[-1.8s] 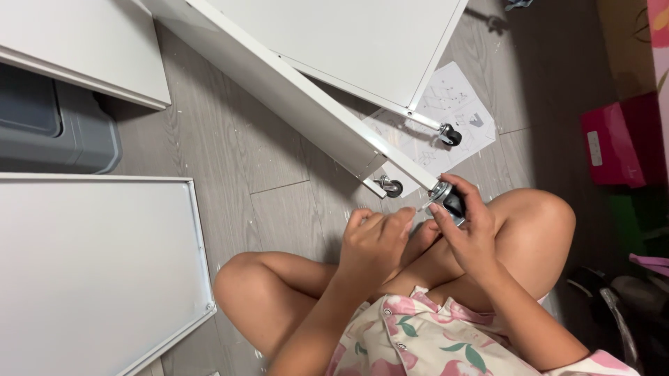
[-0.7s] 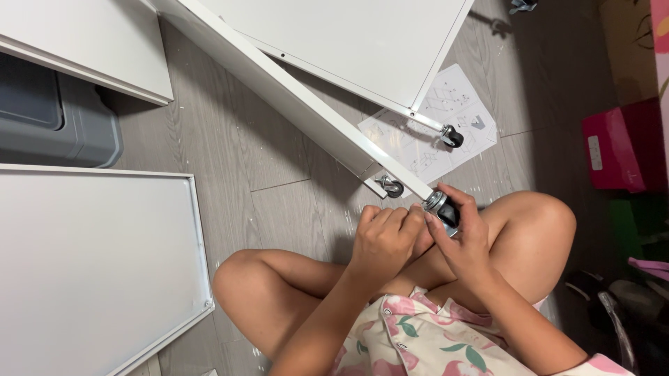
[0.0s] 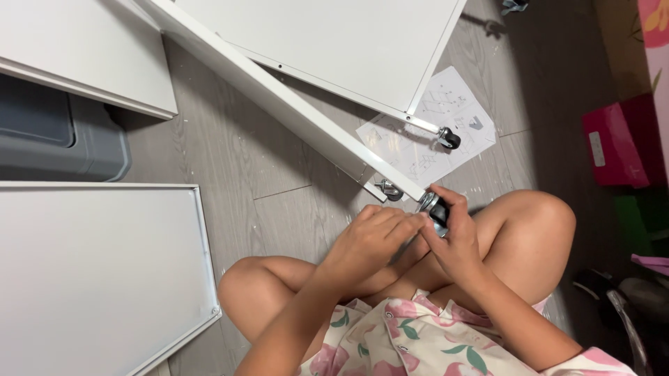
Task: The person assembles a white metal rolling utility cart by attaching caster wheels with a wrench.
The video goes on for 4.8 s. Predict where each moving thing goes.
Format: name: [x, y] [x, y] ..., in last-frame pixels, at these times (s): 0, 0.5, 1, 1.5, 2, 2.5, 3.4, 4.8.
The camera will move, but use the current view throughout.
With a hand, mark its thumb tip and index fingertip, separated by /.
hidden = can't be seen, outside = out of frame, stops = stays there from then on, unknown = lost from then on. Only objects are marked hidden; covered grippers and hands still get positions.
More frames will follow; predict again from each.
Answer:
white metal cart side panel with legs: [284, 102] [275, 94] [271, 96] [273, 103] stops
left hand: [419, 246]/[422, 218] [424, 222]/[422, 209] [420, 215]/[413, 210] [415, 222]/[420, 209] [414, 235]/[414, 211] [418, 217]/[417, 210] [440, 208]/[436, 187] [456, 176]/[441, 180]

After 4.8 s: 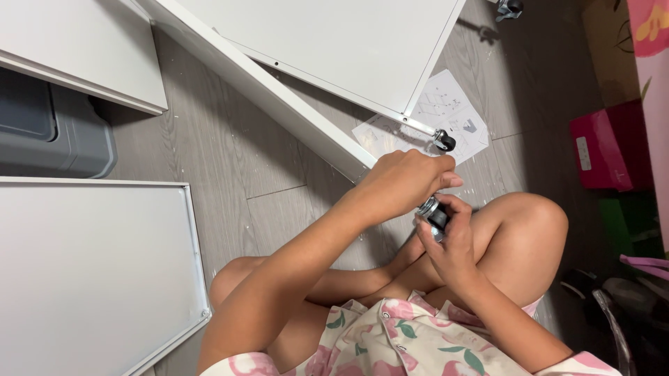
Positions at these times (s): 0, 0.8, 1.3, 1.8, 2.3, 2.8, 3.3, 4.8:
black caster wheel with brake: [435, 215] [433, 221] [428, 218] [435, 215] [431, 217] [432, 218] [431, 217] [423, 233]
left hand: [454, 179]/[439, 183] [451, 179]/[433, 185] [447, 181]/[427, 183] [445, 178]/[433, 185] [443, 149]/[433, 150] [405, 227]/[401, 219] [419, 250]/[416, 228] [423, 233]/[415, 214]
right hand: [420, 221]/[443, 197] [417, 224]/[440, 202] [414, 224]/[435, 201] [421, 218]/[443, 197] [417, 224]/[438, 200] [418, 225]/[438, 200] [418, 225]/[438, 200] [408, 232]/[425, 213]

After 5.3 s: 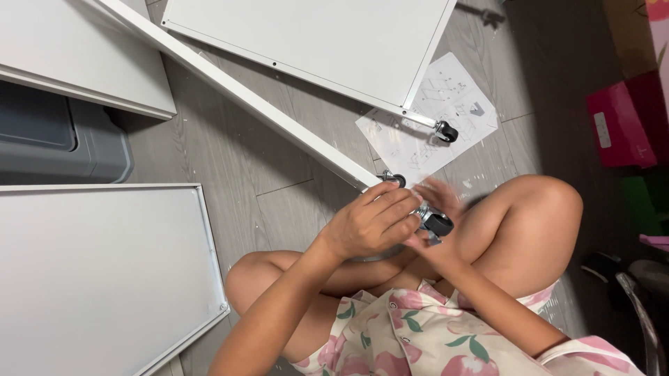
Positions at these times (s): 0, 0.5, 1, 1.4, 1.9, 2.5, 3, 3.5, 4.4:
white metal cart side panel with legs: [256, 107] [248, 106] [248, 112] [255, 114] [260, 114] [255, 116] [258, 116] [257, 119] [260, 121]
black caster wheel with brake: [436, 223] [433, 225] [428, 232] [428, 232] [433, 231] [423, 230] stops
left hand: [413, 233]/[411, 219] [422, 239]/[409, 227] [423, 231]/[409, 216] [427, 217]/[423, 204] [422, 221]/[428, 206] [436, 198]/[415, 193] [439, 202]/[425, 192] [435, 203]/[425, 197] [431, 198]/[418, 200]
right hand: [400, 237]/[430, 183] [388, 194]/[363, 176] [360, 202]/[347, 186] [448, 214]/[431, 193] [415, 235]/[421, 221] [405, 239]/[413, 213] [408, 237]/[426, 203] [404, 239]/[441, 191] [404, 236]/[431, 201]

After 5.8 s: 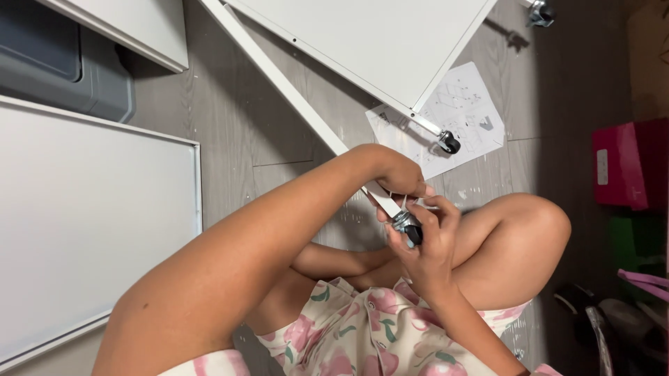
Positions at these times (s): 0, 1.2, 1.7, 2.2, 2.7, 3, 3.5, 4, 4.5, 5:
white metal cart side panel with legs: [287, 92] [290, 98] [253, 72] [259, 77] [259, 106] [232, 108] [337, 139] [289, 107] [224, 77] [243, 88]
black caster wheel with brake: [409, 229] [412, 228] [404, 226] [414, 223] [405, 231] [422, 247] [566, 242] [464, 254] [387, 234] [384, 235]
left hand: [431, 191]/[407, 208] [402, 201]/[395, 216] [407, 197]/[397, 212] [456, 148]/[452, 151] [309, 201]/[311, 197] [325, 195]/[328, 187] [293, 193]/[308, 185] [217, 160]/[227, 119] [235, 141]/[220, 109] [254, 132]/[239, 105]
right hand: [390, 225]/[411, 205] [390, 222]/[409, 202] [384, 232]/[408, 213] [392, 232]/[417, 211] [376, 238]/[396, 204] [341, 214]/[341, 181] [474, 186]/[460, 161] [437, 193]/[424, 188] [355, 188]/[349, 177] [381, 184]/[376, 170]

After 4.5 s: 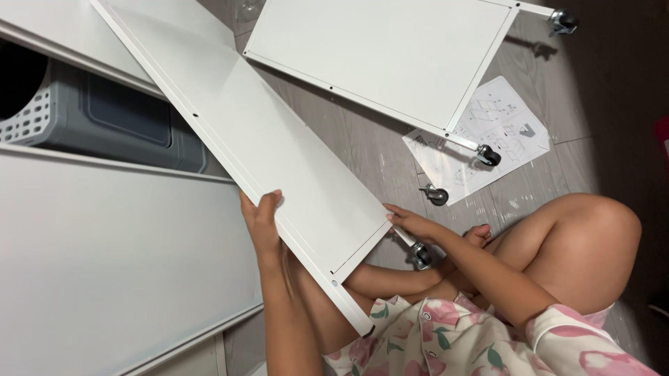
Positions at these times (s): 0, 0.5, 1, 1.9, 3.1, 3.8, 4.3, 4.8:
white metal cart side panel with legs: [261, 141] [276, 150] [299, 158] [308, 147] [330, 121] [319, 117] [321, 115] [317, 112]
black caster wheel with brake: [420, 256] [414, 257] [403, 239] stops
black swivel caster wheel: [436, 195] [436, 195] [435, 192] [447, 253] [490, 200] [497, 206] [491, 204] [496, 199]
left hand: [274, 194]/[261, 170] [288, 183]/[275, 162] [282, 135]/[283, 134] [291, 107]/[293, 117] [315, 91]/[280, 92] [427, 184]/[428, 162] [437, 192]/[439, 175] [436, 182]/[440, 168]
right hand: [383, 216]/[377, 206] [408, 209]/[402, 197] [428, 200]/[436, 185] [412, 260]/[420, 249] [459, 195]/[467, 184] [476, 184]/[467, 191] [464, 203]/[465, 189] [456, 200]/[473, 181]

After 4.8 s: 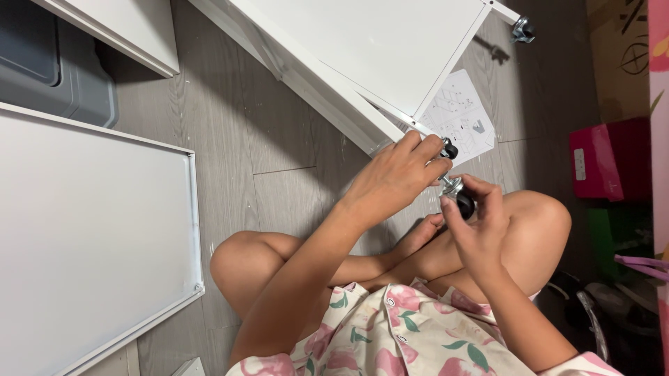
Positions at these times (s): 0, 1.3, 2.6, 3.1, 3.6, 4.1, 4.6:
white metal cart side panel with legs: [314, 84] [309, 81] [301, 81] [300, 74] [282, 58] [291, 61] [302, 69]
black swivel caster wheel: [459, 198] [460, 194] [471, 191] [459, 191] [461, 192] [456, 195] [452, 193]
left hand: [436, 181]/[442, 167] [436, 179]/[455, 169] [427, 181]/[440, 160] [431, 180]/[440, 159] [435, 183]/[445, 159] [435, 182]/[448, 157] [430, 181]/[447, 151]
right hand: [445, 200]/[467, 183] [442, 205]/[477, 174] [444, 193]/[476, 164] [488, 178]/[496, 154] [470, 170]/[450, 182] [466, 176]/[458, 160] [441, 186]/[454, 172]

